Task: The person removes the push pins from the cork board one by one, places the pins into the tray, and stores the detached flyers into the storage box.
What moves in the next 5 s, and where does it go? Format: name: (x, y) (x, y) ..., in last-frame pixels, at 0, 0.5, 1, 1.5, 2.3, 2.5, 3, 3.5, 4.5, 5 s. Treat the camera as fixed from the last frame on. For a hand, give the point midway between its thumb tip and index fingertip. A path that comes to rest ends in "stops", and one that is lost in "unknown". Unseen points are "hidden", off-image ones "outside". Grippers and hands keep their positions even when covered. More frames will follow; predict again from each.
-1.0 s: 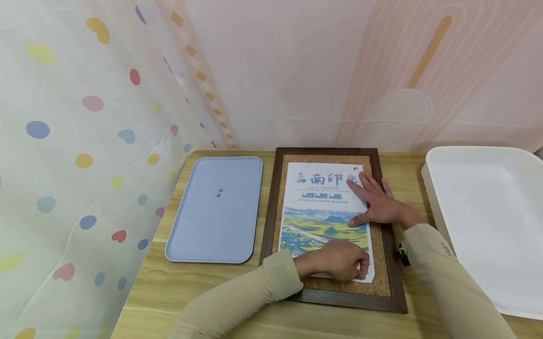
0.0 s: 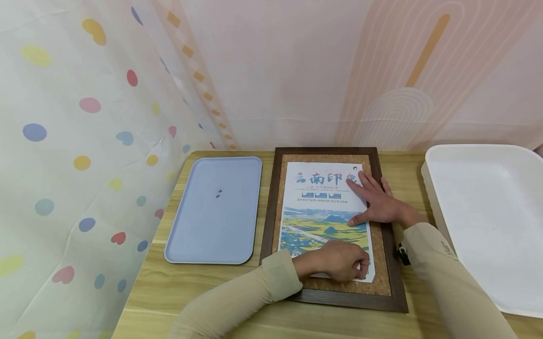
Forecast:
small metal push pin: hidden hidden hidden hidden (343, 253) (330, 245) (308, 232) (293, 220) (270, 210) (262, 206)
left hand: (348, 273) (347, 277) (349, 274) (349, 273) (330, 253) (317, 242) (295, 230) (279, 220) (257, 209) (250, 206)

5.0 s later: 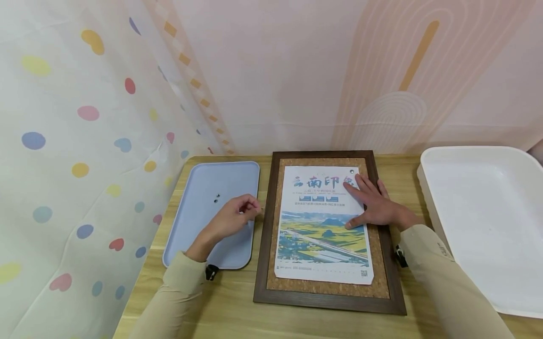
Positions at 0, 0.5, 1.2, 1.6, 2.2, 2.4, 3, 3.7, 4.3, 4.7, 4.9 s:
small metal push pin: (260, 210) (245, 208) hidden hidden hidden hidden hidden hidden hidden hidden hidden
left hand: (248, 210) (233, 208) (214, 207) (207, 208) stops

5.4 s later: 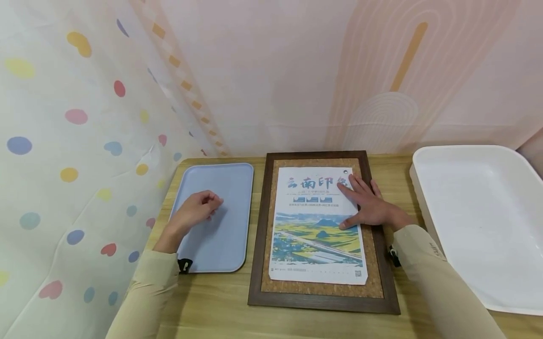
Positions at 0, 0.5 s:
left hand: (209, 202) (234, 193)

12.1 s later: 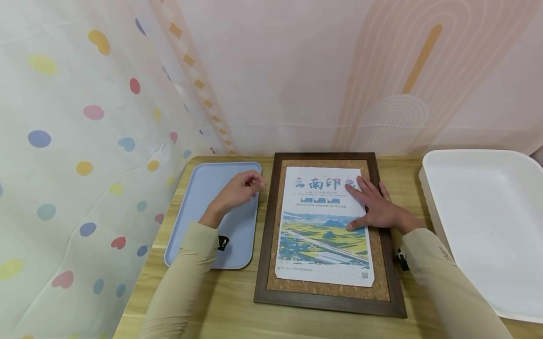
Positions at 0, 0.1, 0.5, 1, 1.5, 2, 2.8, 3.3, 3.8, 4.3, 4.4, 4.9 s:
small metal push pin: (262, 185) (260, 185) (248, 186) (232, 188) (219, 190) (214, 193) stops
left hand: (252, 185) (248, 184) (236, 185) (220, 187) (208, 188) (202, 190) (203, 194) (203, 196) (203, 195) (203, 194) (203, 194) (202, 188)

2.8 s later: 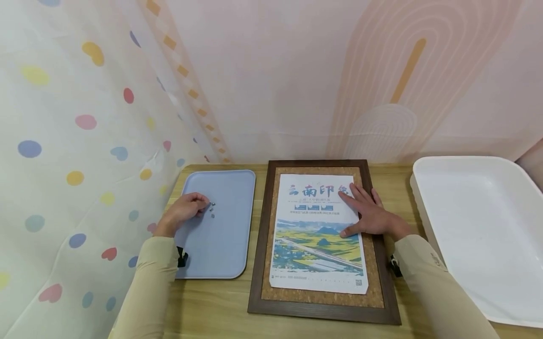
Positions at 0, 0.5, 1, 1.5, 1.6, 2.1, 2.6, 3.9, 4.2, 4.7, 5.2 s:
left hand: (197, 202) (197, 203) (197, 203) (197, 202) (197, 202) (196, 196) (225, 192) (264, 194) stops

